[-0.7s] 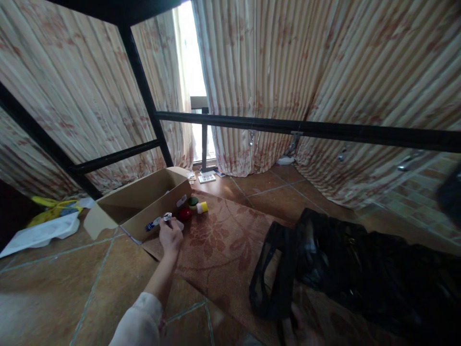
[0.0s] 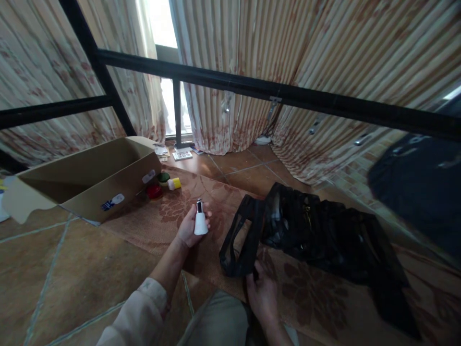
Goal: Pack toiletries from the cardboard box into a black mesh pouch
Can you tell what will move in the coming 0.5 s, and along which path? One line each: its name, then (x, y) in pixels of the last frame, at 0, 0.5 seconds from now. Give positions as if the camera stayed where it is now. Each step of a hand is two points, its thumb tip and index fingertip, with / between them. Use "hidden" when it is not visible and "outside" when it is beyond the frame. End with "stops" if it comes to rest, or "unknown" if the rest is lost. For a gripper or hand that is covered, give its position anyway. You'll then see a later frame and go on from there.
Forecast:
left hand: (196, 206)/(208, 206) (206, 217)/(214, 207)

